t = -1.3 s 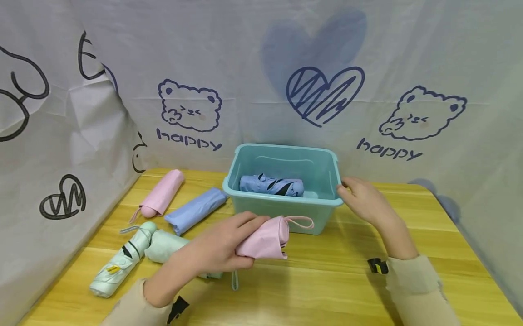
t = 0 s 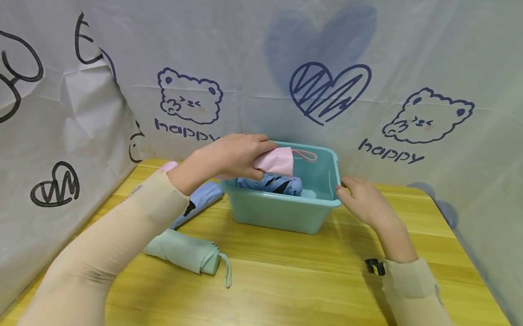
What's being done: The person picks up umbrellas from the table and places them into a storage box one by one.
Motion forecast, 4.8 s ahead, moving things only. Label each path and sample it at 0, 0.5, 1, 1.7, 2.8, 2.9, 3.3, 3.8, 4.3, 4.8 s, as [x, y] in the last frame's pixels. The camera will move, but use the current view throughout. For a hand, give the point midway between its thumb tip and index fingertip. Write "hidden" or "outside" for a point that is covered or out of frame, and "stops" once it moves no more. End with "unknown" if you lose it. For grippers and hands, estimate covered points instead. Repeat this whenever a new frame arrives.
pink folded umbrella: [260, 161] [270, 156] [278, 162] [274, 165] [270, 170] stops
left hand: [268, 163] [276, 161] [280, 165] [278, 169] [275, 158] [272, 160] [251, 166] [237, 189] [226, 205] [217, 220]

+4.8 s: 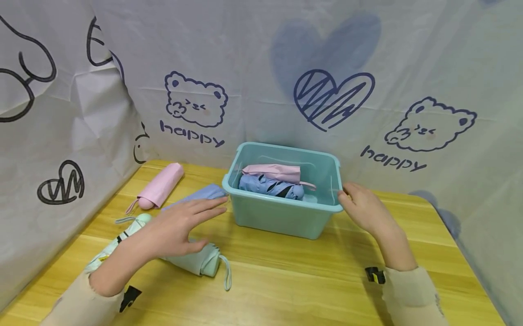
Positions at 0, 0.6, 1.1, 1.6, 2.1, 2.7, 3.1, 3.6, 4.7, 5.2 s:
plain mint green folded umbrella: [186, 258] [186, 258] [185, 253] [184, 254] [199, 246] [226, 221] [246, 198] [270, 165] [306, 171] [313, 177]
left hand: [219, 221] [203, 243] [193, 249] [192, 249] [206, 242] [234, 220] [254, 195] [274, 156] [304, 163] [310, 175]

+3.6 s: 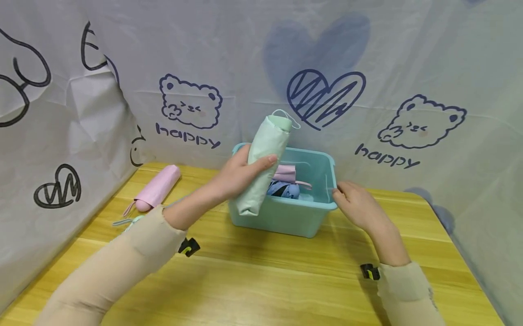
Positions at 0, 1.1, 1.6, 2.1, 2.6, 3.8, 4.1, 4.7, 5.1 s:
plain mint green folded umbrella: [263, 165] [300, 170] [307, 176] [308, 182] stops
left hand: [268, 156] [298, 162] [305, 174] [307, 182] [306, 189] unknown

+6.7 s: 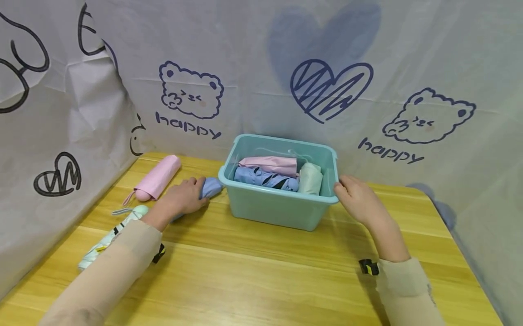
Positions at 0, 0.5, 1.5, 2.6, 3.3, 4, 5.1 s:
plain blue folded umbrella: [195, 196] [193, 196] [192, 179] [225, 155] [260, 163] [270, 179] [265, 183]
left hand: [208, 186] [206, 186] [199, 165] [238, 144] [275, 160] [284, 181] [271, 179]

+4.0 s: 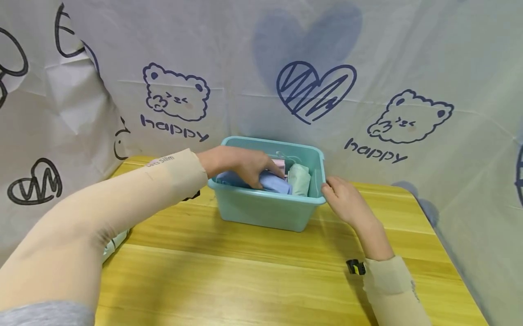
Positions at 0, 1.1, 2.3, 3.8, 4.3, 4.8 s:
left hand: [272, 182] [259, 181] [210, 138] [159, 172] [154, 177] [155, 172]

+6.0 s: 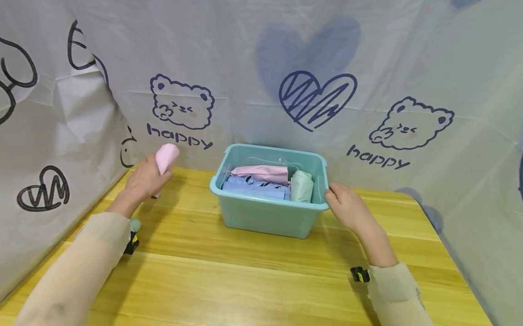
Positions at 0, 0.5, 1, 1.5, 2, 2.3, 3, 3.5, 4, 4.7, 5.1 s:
pink folded umbrella with round handle: [161, 167] [177, 161] [201, 157] [222, 152] [244, 147] [258, 145] [271, 162] [264, 175] [261, 178] stops
left hand: [168, 166] [182, 160] [204, 154] [226, 149] [248, 147] [261, 147] [275, 162] [273, 173] [267, 176] [267, 175] [266, 171]

